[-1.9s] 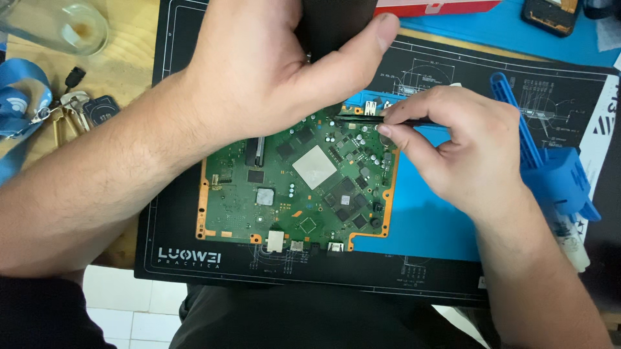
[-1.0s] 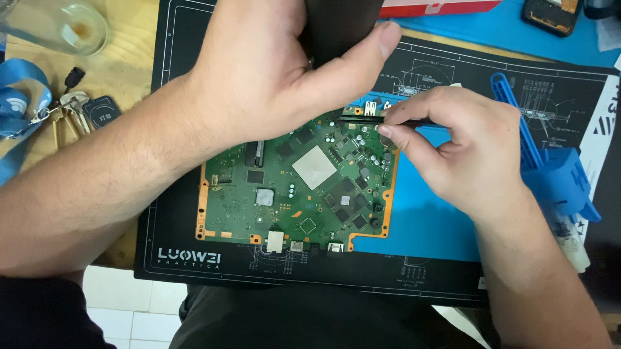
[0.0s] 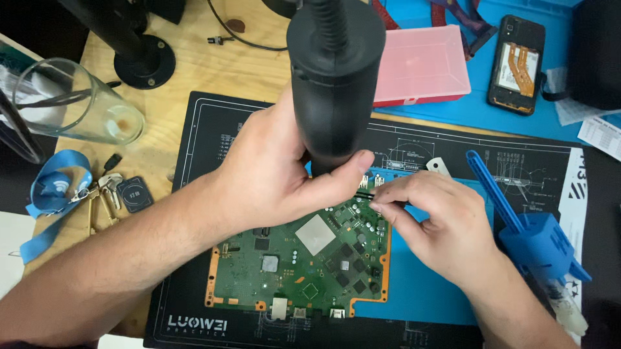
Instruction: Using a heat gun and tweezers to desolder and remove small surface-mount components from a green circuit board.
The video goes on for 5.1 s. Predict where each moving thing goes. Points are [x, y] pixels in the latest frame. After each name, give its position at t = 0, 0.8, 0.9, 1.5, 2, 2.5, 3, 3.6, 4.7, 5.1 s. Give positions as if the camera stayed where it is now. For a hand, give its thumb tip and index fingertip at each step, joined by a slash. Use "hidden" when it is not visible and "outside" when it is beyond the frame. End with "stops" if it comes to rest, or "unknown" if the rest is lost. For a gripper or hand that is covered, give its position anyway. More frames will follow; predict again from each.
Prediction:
black heat gun: [334, 85] [327, 82] [325, 81] [324, 80] [321, 79] [320, 78] [326, 80] stops
left hand: [363, 166]/[338, 119] [359, 157]/[330, 115] [358, 157]/[331, 110] [357, 156]/[325, 115] [356, 154]/[319, 124] [355, 151]/[322, 125] [357, 155]/[332, 114] [355, 152]/[328, 106] stops

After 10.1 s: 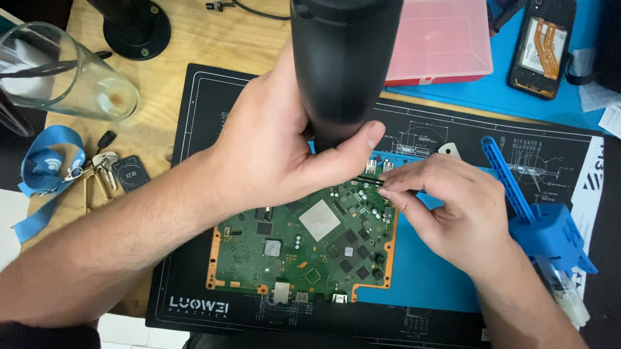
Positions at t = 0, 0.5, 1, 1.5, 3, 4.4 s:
black heat gun: [343, 60] [341, 60] [341, 61] [341, 62] [343, 65] [349, 78]
left hand: [371, 133]/[345, 84] [372, 131]/[341, 89] [371, 133]/[342, 91] [370, 131]/[341, 89] [371, 134]/[344, 82] [375, 138]/[342, 62]
right hand: [383, 194]/[386, 196] [385, 193]/[388, 197] [384, 193]/[388, 197] [387, 191]/[389, 197] [387, 189]/[400, 192] [385, 177]/[386, 174]

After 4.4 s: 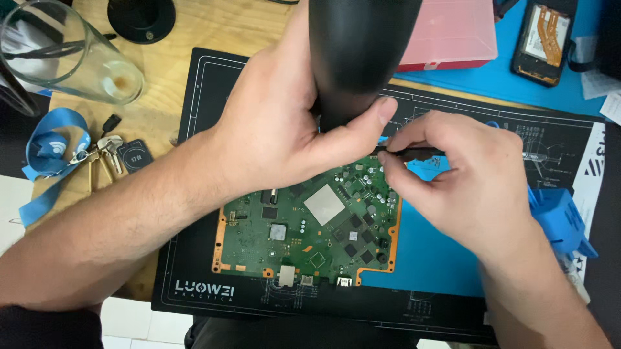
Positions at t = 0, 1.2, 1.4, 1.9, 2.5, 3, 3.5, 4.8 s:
black heat gun: [359, 50] [365, 55] [367, 55] [364, 56] [362, 55] [362, 58] [355, 61] [353, 64]
black tweezers: [400, 152] [396, 161] [396, 160] [396, 159] [394, 161] [397, 160] [474, 138] [458, 144]
left hand: [384, 112]/[352, 35] [386, 116]/[354, 44] [387, 118]/[357, 34] [386, 117]/[351, 43] [387, 113]/[351, 44] [387, 114]/[348, 51] stops
right hand: [391, 158]/[392, 155] [385, 169]/[387, 168] [387, 169]/[390, 167] [388, 169]/[384, 159] [386, 166]/[383, 170] [388, 165]/[386, 171] [458, 165]/[465, 134] [446, 172]/[452, 142]

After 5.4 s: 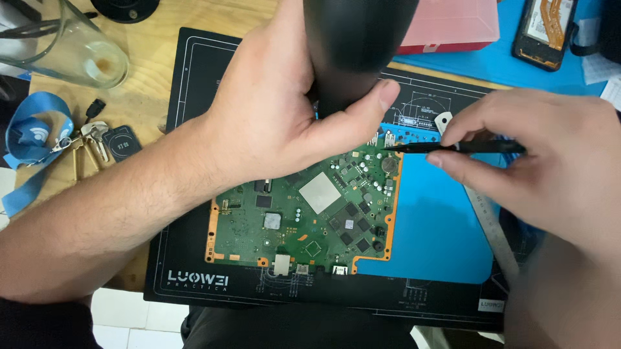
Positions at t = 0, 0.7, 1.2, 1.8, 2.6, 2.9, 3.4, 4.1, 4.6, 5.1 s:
black heat gun: [355, 46] [357, 44] [352, 37] [351, 33] [326, 5] outside outside outside [316, 0] [313, 9]
black tweezers: [454, 147] [431, 161] [424, 162] [415, 162] [401, 158] [402, 156] [399, 156] [403, 150] [400, 150] [414, 147]
left hand: [385, 97]/[348, 35] [388, 95]/[341, 43] [387, 100]/[358, 23] [385, 97]/[358, 26] [382, 100]/[333, 119] [379, 103]/[338, 115] [377, 99]/[344, 110] [377, 99]/[347, 108] [379, 102]/[346, 121] [387, 89]/[351, 115]
right hand: [439, 176]/[449, 139] [412, 176]/[417, 162] [408, 180]/[409, 162] [397, 181]/[401, 165] [384, 182]/[386, 162] [386, 175]/[388, 164] [382, 178]/[389, 166] [390, 164]/[396, 164] [392, 165]/[395, 163] [401, 167]/[406, 157]

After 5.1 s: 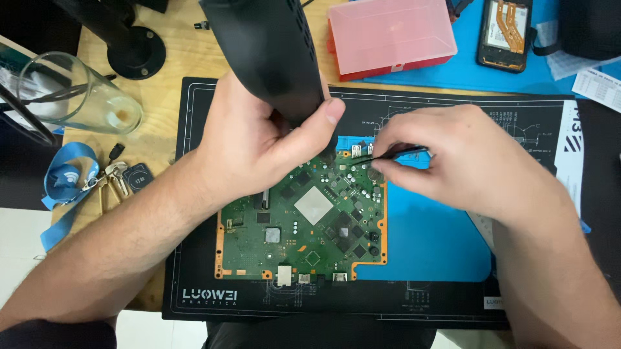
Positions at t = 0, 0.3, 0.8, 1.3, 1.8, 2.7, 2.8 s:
black heat gun: [271, 56] [273, 58] [276, 63] [270, 65] [260, 63] [268, 64] [269, 65]
left hand: [339, 109]/[316, 133] [342, 110]/[321, 132] [341, 109]/[310, 133] [333, 109]/[297, 130] [325, 102]/[285, 117] [332, 106]/[288, 119] [332, 105]/[294, 115]
right hand: [377, 174]/[381, 165] [386, 170]/[388, 158] [376, 191]/[381, 175] [376, 190]/[386, 171] [370, 178]/[373, 173] [366, 175]/[370, 165] [365, 175]/[371, 165]

